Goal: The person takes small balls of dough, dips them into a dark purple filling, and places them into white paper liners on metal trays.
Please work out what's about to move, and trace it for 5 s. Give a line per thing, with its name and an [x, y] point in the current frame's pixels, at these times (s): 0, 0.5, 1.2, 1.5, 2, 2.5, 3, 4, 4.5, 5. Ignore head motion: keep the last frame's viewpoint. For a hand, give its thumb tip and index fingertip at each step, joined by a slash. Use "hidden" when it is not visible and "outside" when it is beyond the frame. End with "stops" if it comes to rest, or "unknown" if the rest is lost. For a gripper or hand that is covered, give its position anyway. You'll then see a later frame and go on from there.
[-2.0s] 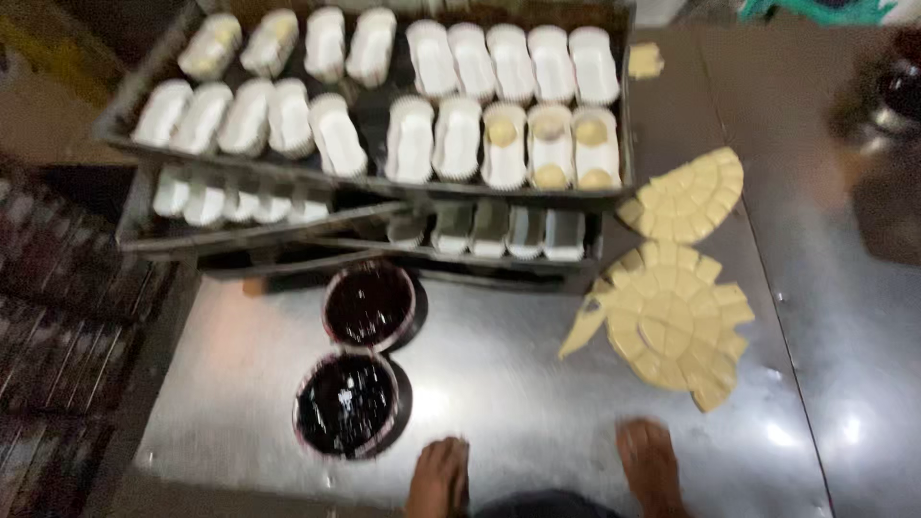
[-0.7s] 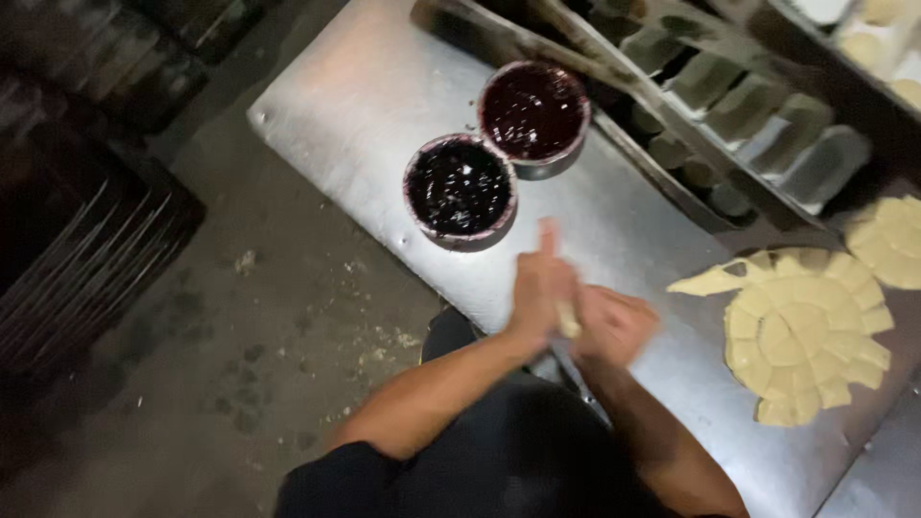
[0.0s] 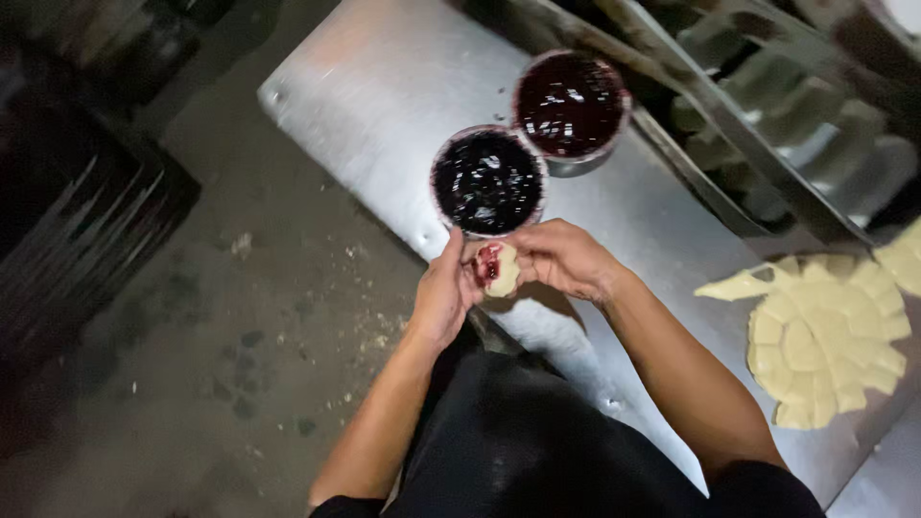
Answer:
small pale dough piece: [498, 269] [655, 278] [777, 334] [767, 440] [742, 384] [727, 376] [713, 368] outside stops
small pale dough piece: [734, 286] [734, 286] [734, 286] [734, 286] [687, 282] [639, 278] [619, 260] [647, 258] [662, 257] [547, 327]
left hand: [448, 234]/[480, 236] [677, 296]/[692, 269] [905, 390]/[917, 334] [795, 429]/[799, 418] [837, 302]/[845, 298] [699, 295]/[699, 284] [676, 280]/[679, 273] [616, 240]/[624, 212] [730, 286]/[735, 231] [519, 268]/[526, 274]
right hand: [514, 251]/[497, 243] [728, 352]/[774, 324] outside [808, 443]/[821, 426] [771, 379]/[789, 372] [751, 369]/[757, 356] [714, 350]/[722, 347] outside [780, 294]/[799, 265] [587, 296]/[586, 318]

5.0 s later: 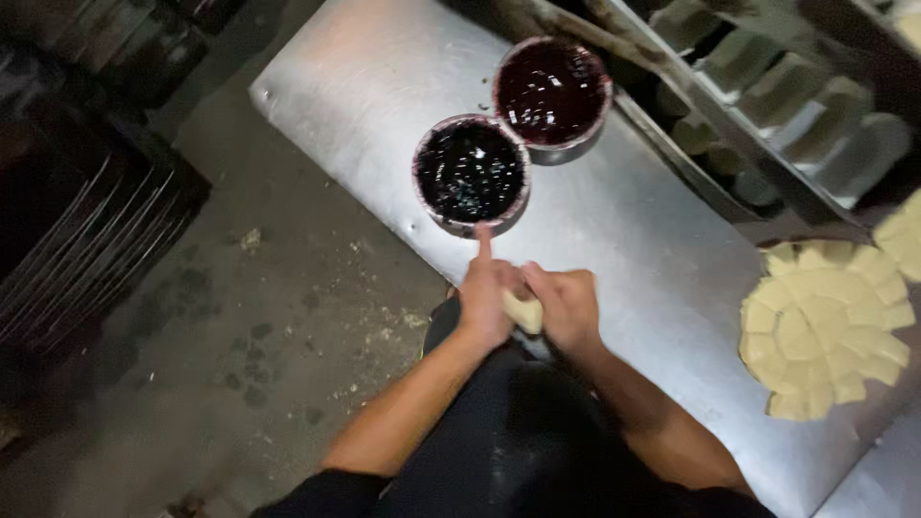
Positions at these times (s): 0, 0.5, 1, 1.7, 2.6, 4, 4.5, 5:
small pale dough piece: [522, 309] [485, 233] [570, 235] [771, 272] hidden [661, 348] outside outside
small pale dough piece: hidden hidden hidden outside hidden hidden [612, 243] [915, 352]
left hand: [487, 247]/[493, 253] [413, 212]/[433, 214] [579, 234]/[588, 211] [819, 289]/[827, 294] [841, 270]/[849, 263] [598, 268]/[618, 250] [594, 271]/[604, 248] [841, 341]/[838, 335]
right hand: [542, 269]/[544, 294] [486, 219]/[472, 216] [586, 296]/[602, 268] [858, 327]/[886, 322] [753, 365]/[771, 353] [680, 355]/[694, 343] outside outside/[876, 326]

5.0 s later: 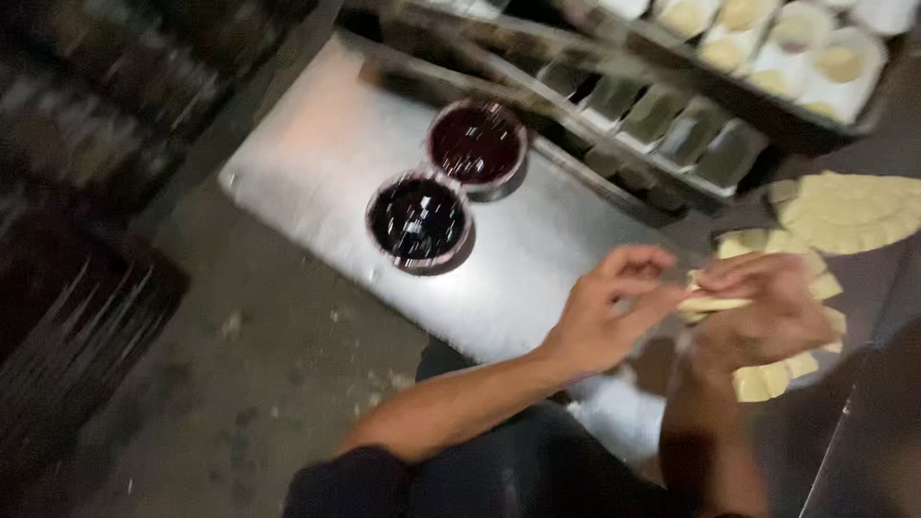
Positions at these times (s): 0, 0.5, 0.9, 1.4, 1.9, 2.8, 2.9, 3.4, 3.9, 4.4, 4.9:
small pale dough piece: [709, 301] [423, 265] [422, 274] [516, 258] [656, 284] hidden hidden hidden hidden [632, 250] outside
small pale dough piece: hidden hidden hidden hidden [806, 313] [767, 304] [776, 302] [641, 300] hidden hidden hidden
left hand: [672, 304]/[673, 301] [362, 286]/[399, 278] [360, 265]/[370, 257] [502, 265]/[503, 242] [656, 294]/[668, 272] [764, 294]/[753, 282] [768, 302]/[758, 285] [609, 291]/[621, 283] [551, 276]/[563, 244] [538, 273]/[537, 263] [533, 268]/[535, 247]
right hand: [735, 292]/[700, 289] [431, 267]/[416, 258] [426, 254]/[409, 255] [530, 297]/[555, 262] [688, 308]/[710, 309] [735, 384]/[745, 369] [721, 396]/[730, 380] [690, 360]/[699, 345] [656, 354]/[667, 346] [649, 253]/[655, 223] outside

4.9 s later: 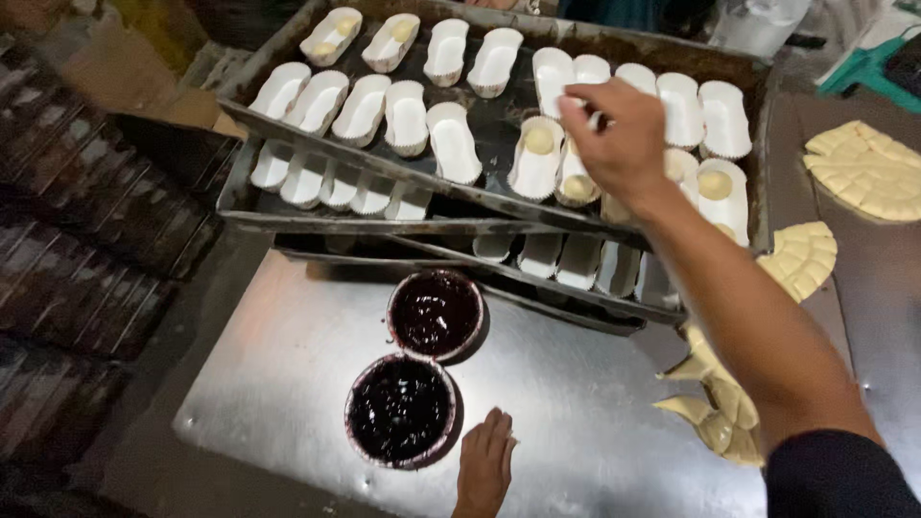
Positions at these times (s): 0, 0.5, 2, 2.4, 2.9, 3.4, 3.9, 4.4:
small pale dough piece: hidden [643, 499] outside [754, 512] outside hidden hidden hidden
small pale dough piece: [688, 409] [688, 409] [688, 409] [688, 409] [688, 409] [721, 439] [578, 418] hidden
left hand: [514, 442]/[508, 419] [641, 476]/[632, 463] [541, 489]/[534, 457] [659, 466]/[656, 431] outside/[769, 513] [730, 443]/[741, 442] [600, 424]/[591, 412] [542, 480]/[541, 466]
right hand: [558, 108]/[561, 98] [639, 479]/[638, 461] outside/[598, 488] [707, 509]/[733, 489] outside/[781, 515] outside/[736, 511] [674, 500]/[674, 485] outside/[682, 516]

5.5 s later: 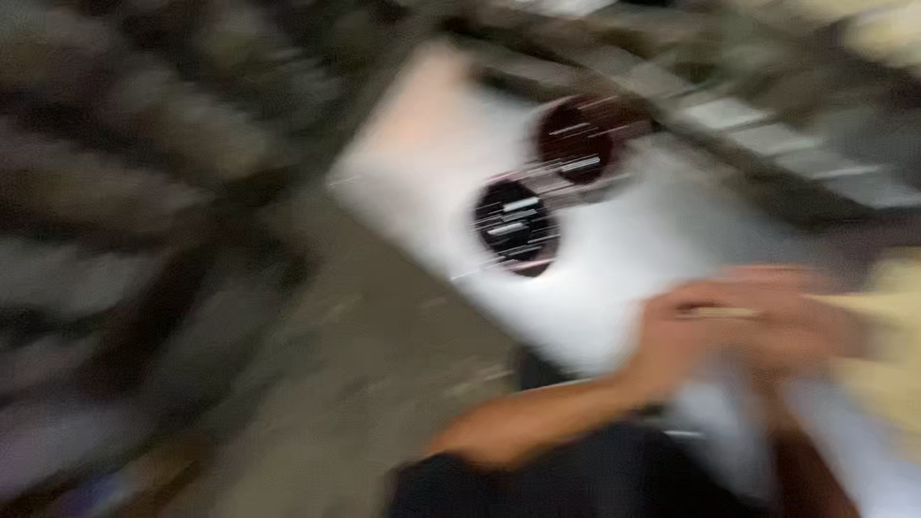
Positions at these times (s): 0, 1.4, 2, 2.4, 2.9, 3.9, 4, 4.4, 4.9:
small pale dough piece: [719, 312] [650, 288] [808, 311] outside hidden hidden [774, 472] outside outside
small pale dough piece: outside outside outside outside hidden hidden hidden hidden [696, 336]
left hand: [666, 313]/[668, 297] [614, 244]/[655, 266] [892, 354]/[914, 334] [891, 496]/[880, 489] outside [696, 359]/[707, 342] [696, 347]/[711, 323] [676, 330]/[694, 307] [712, 332]/[716, 318]
right hand: [648, 279]/[648, 272] [686, 270]/[675, 262] outside outside [906, 508]/outside [833, 468]/[841, 469] [800, 463]/[813, 462] outside [824, 271]/[827, 261]

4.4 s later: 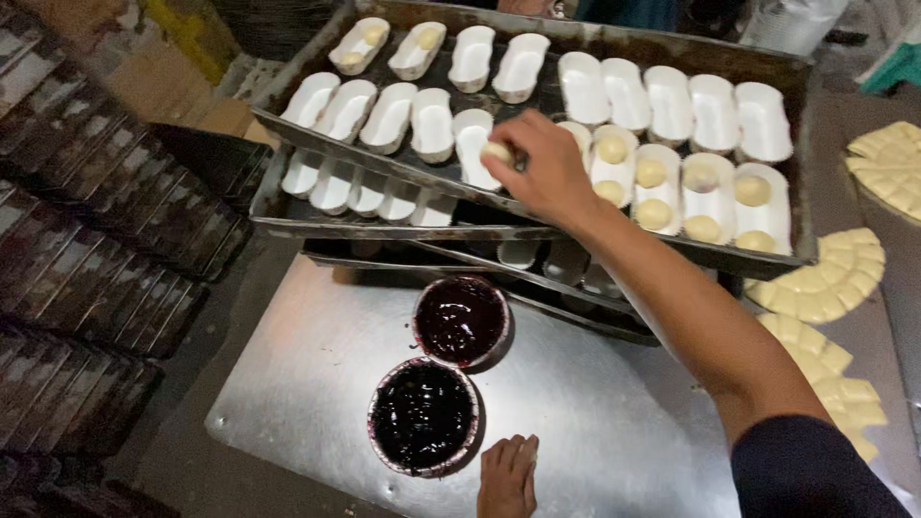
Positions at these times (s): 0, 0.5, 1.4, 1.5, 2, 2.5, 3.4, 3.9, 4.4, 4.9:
small pale dough piece: [497, 152] [488, 186] stops
small pale dough piece: hidden [543, 472] [449, 362] [453, 367] [531, 450] [696, 476] hidden hidden hidden [665, 464]
small pale dough piece: [761, 472] [761, 472] [761, 472] [761, 472] [761, 472] [761, 472] [761, 472] [744, 451] [571, 444] [547, 445]
left hand: [532, 465]/[533, 438] [550, 465]/[547, 450] [386, 479]/[417, 478] [383, 474]/[410, 474] [494, 446]/[520, 440] [674, 478]/[679, 452] [792, 469]/[784, 466] [777, 462]/[773, 444] [585, 449]/[588, 422] [556, 471]/[570, 438]
right hand: [488, 159]/[494, 143] [578, 401]/[577, 390] [463, 377]/[451, 371] [462, 379]/[451, 373] [554, 428]/[556, 418] outside outside outside outside/[751, 512] [668, 485]/[667, 452]

